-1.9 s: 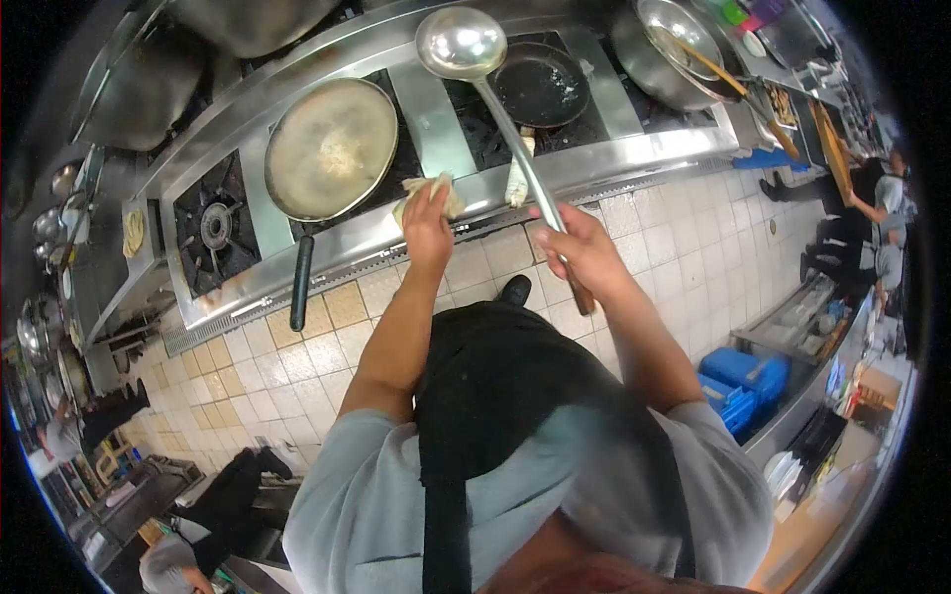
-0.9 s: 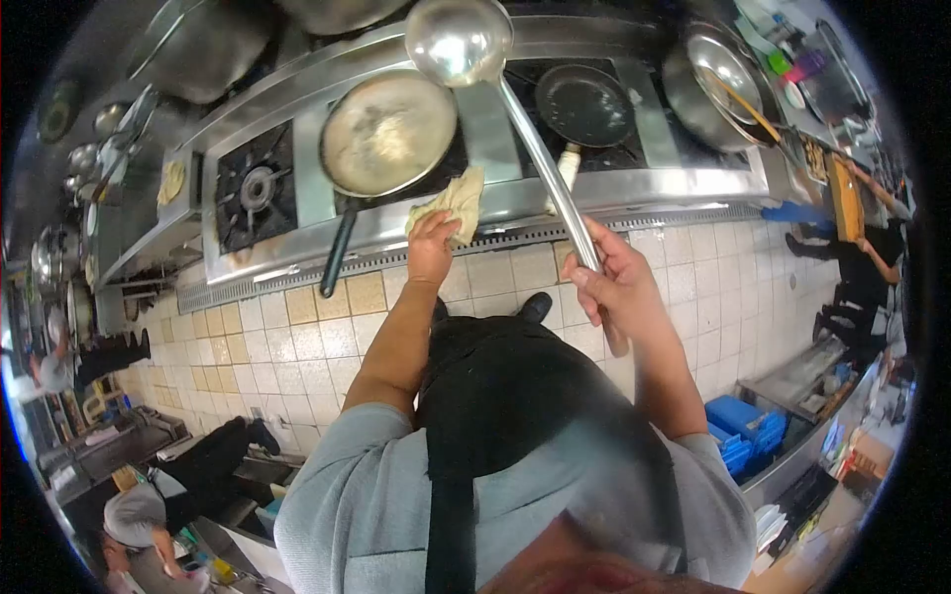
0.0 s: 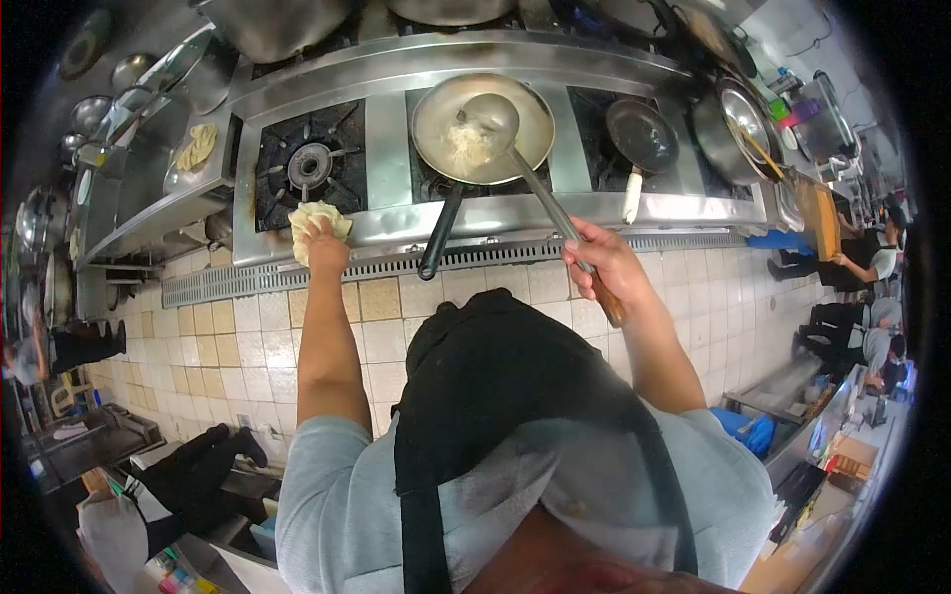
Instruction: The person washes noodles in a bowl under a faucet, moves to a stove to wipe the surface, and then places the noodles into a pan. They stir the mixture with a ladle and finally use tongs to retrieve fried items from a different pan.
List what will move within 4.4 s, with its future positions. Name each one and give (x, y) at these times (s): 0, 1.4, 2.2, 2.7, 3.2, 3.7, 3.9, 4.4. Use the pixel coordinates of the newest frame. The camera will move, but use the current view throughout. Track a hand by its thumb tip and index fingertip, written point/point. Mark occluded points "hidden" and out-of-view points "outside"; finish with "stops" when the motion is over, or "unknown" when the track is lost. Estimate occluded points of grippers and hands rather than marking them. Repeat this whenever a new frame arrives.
long steel ladle with wooden grip: (536, 186) (503, 197) (538, 183) (515, 190) (552, 173) (506, 191) (536, 193) (535, 190)
right hand: (571, 245)/(559, 226) (526, 310)/(543, 266) (536, 234)/(549, 204) (558, 246)/(544, 226) (552, 247)/(569, 211) (546, 245)/(534, 225) (557, 265)/(561, 232) (531, 237)/(544, 204)

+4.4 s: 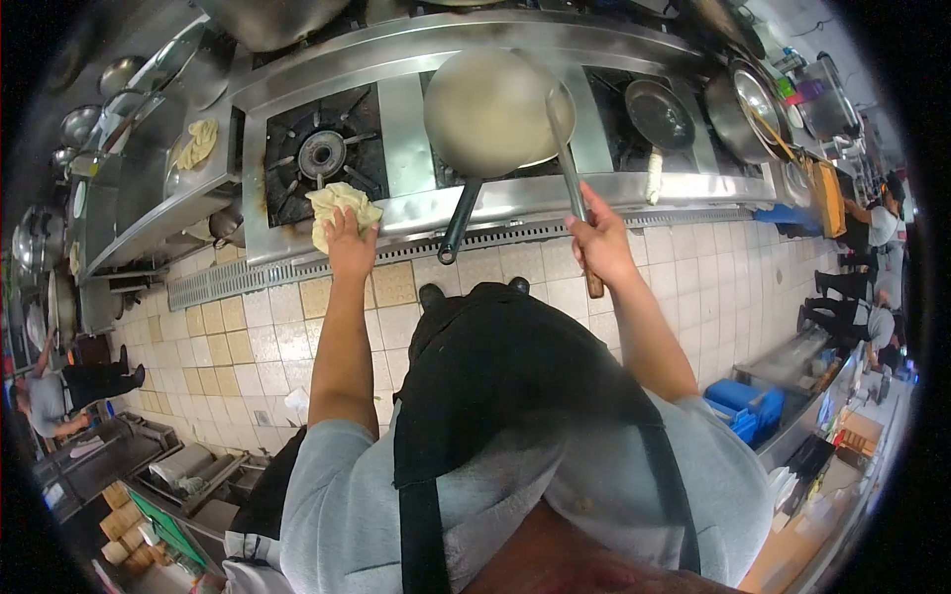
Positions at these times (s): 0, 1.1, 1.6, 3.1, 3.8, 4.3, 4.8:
long steel ladle with wooden grip: (571, 175) (601, 156) (545, 177) (599, 174) (568, 181) stops
pale yellow wiping cloth: (342, 212) (409, 149) (408, 189) (341, 215) stops
left hand: (374, 226)/(347, 207) (425, 172)/(422, 144) (404, 216)/(416, 197) (519, 232)/(503, 227) (419, 314)/(410, 314) (510, 340)/(498, 340) (539, 337)/(526, 339)
right hand: (569, 223)/(579, 189) (612, 252)/(623, 208) (583, 215)/(567, 200) (636, 271)/(638, 224) (627, 181)/(615, 164) (784, 77)/(770, 73) (775, 71)/(771, 71)

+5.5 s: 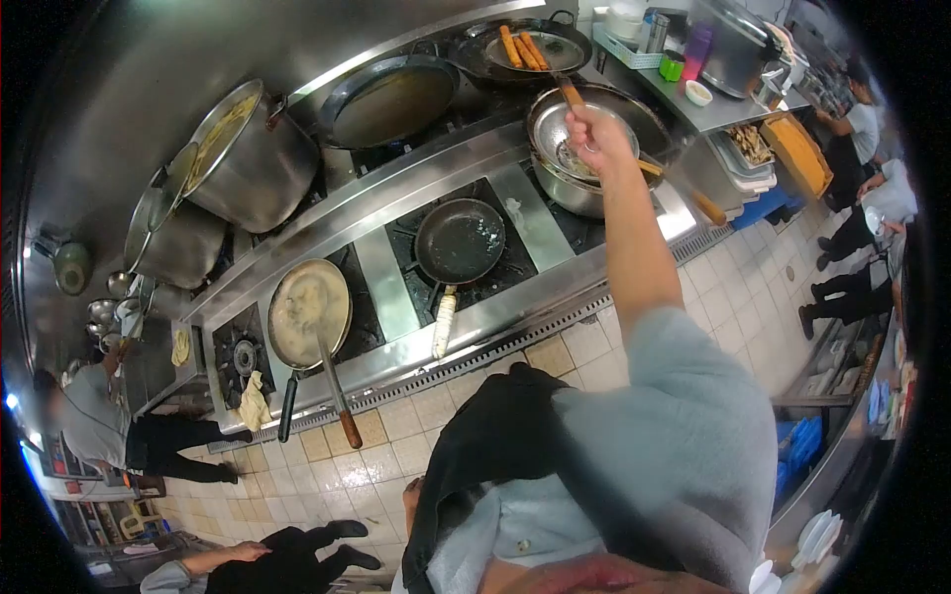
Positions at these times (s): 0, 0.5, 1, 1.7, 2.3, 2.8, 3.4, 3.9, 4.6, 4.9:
mesh strainer with wooden handle: (538, 52) (586, 143) (598, 143) (602, 133) stops
bunch of fried spring rolls: (522, 49) (569, 137) (585, 137) (577, 124) stops
small dark scrap: hidden hidden hidden hidden hidden hidden hidden (839, 390) (839, 456) (847, 452)
left hand: (427, 476)/(424, 476) (434, 486)/(434, 485) (447, 504)/(439, 500) (530, 474)/(521, 472) (645, 159)/(634, 149) (632, 117)/(617, 106) (635, 89)/(621, 81) (836, 383)/(845, 379) (847, 367)/(847, 361) (832, 359)/(833, 353)
right hand: (575, 107)/(575, 111) (661, 307)/(651, 290) (645, 297)/(637, 293) (673, 285)/(665, 280) (731, 410)/(731, 407) (705, 470)/(703, 470) (698, 482)/(695, 486) (827, 435)/(838, 426) (838, 455)/(836, 458) (846, 452)/(842, 454)

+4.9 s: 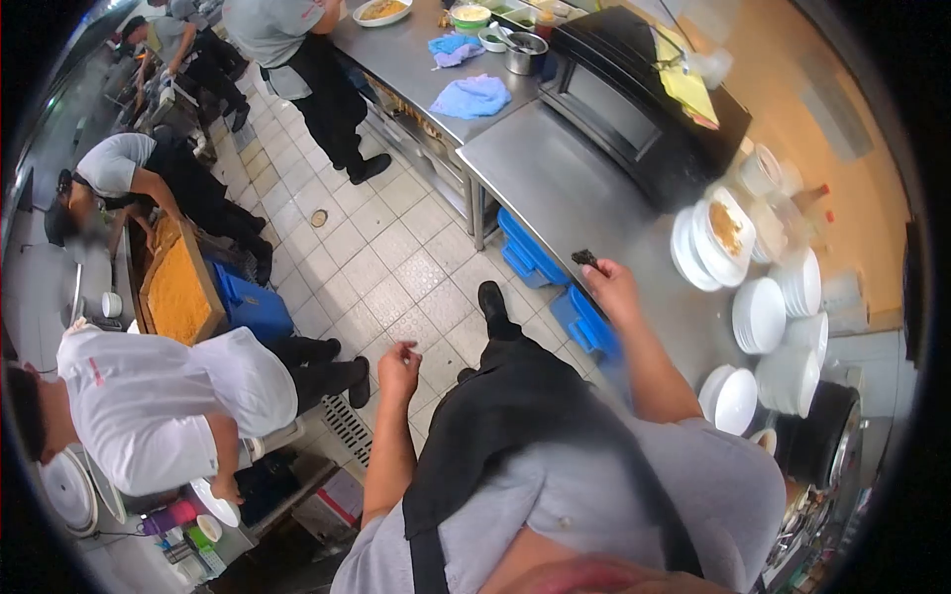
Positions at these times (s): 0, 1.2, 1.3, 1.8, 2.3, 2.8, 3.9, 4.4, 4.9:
small dark scrap: (585, 258) (435, 259) (423, 259) hidden hidden hidden hidden hidden hidden
left hand: (422, 359)/(412, 345) (437, 451)/(441, 455) (448, 448)/(450, 453) (565, 500)/(565, 501) (575, 488)/(578, 482) (581, 489)/(581, 491) (665, 559)/(665, 551) (699, 541)/(699, 536) (716, 548)/(716, 540)
right hand: (586, 269)/(587, 273) (406, 240)/(414, 243) (408, 260)/(416, 256) (391, 463)/(396, 456) (417, 576)/(418, 570) outside outside outside outside

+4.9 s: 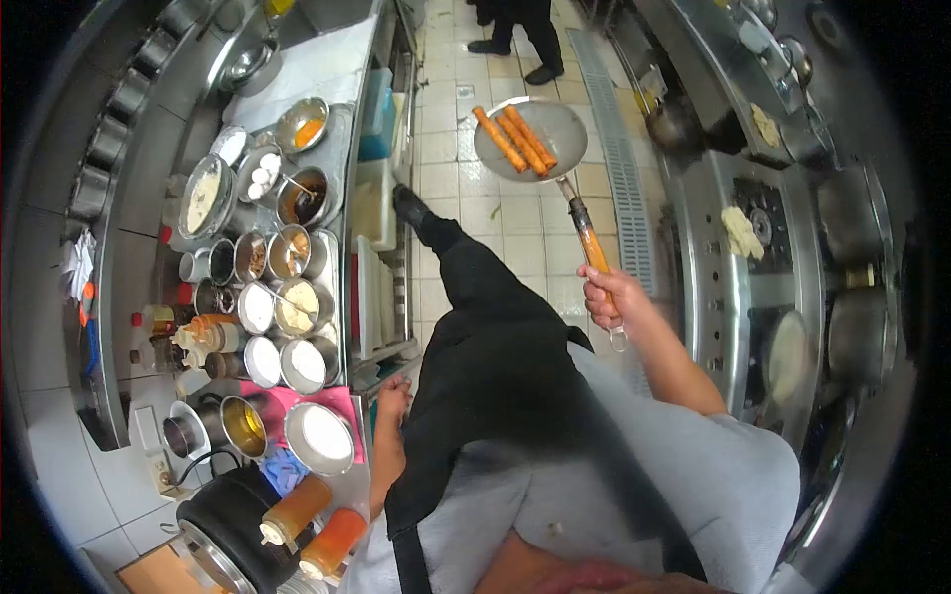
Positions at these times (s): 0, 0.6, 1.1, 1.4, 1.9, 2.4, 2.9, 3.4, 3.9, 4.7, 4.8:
mesh strainer with wooden handle: (532, 141) (494, 82) (543, 49) (554, 43) (534, 26) outside (564, 14) (586, 8) outside outside outside
bunch of fried spring rolls: (516, 140) (479, 85) (535, 51) (546, 45) (525, 27) outside (558, 14) (578, 8) outside outside outside
left hand: (409, 378)/(402, 370) (424, 313)/(423, 315) (441, 170)/(433, 177) (437, 110)/(428, 116) (388, 36)/(384, 41) (373, 22)/(371, 24) outside/(430, 1) (480, 56)/(474, 64) (492, 27)/(485, 34) (519, 19)/(517, 25) (536, 20)/(533, 26)
right hand: (592, 270)/(585, 274) (570, 143)/(565, 152) (597, 70)/(594, 78) (587, 44)/(583, 53) (578, 20)/(577, 28) outside (575, 4)/(569, 7) outside/(609, 4) outside outside outside

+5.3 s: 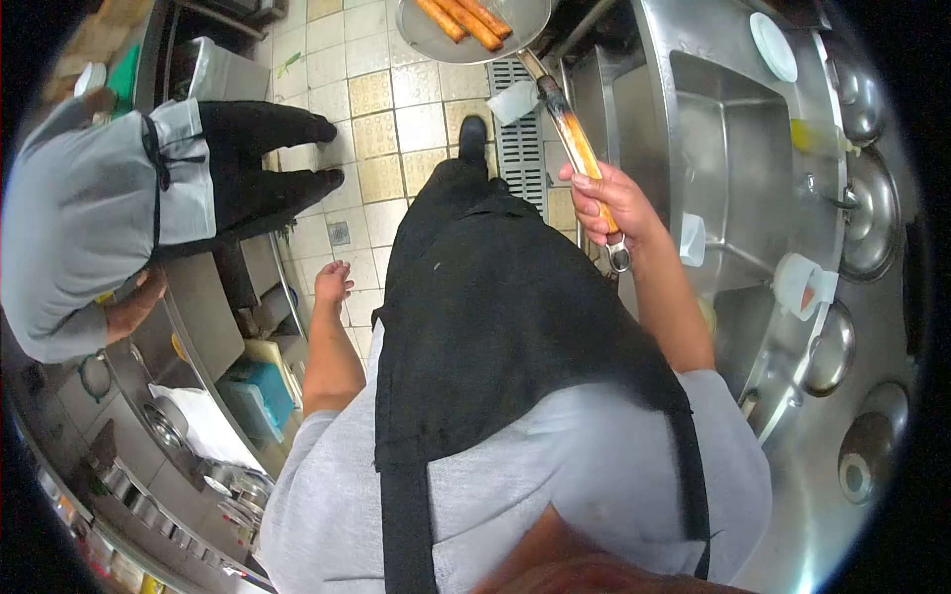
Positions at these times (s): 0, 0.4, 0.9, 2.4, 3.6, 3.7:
mesh strainer with wooden handle: (474, 19) outside outside hidden hidden hidden
bunch of fried spring rolls: (465, 16) outside outside hidden hidden (79, 66)
left hand: (348, 263)/(346, 263) (365, 212)/(363, 211) (333, 212)/(335, 219) (413, 204)/(416, 208) (424, 155)/(431, 156) (421, 155)/(429, 154)
right hand: (578, 175)/(564, 176) (580, 120)/(569, 126) (517, 39)/(510, 48) outside (116, 23)/(120, 21) (116, 33)/(120, 29)

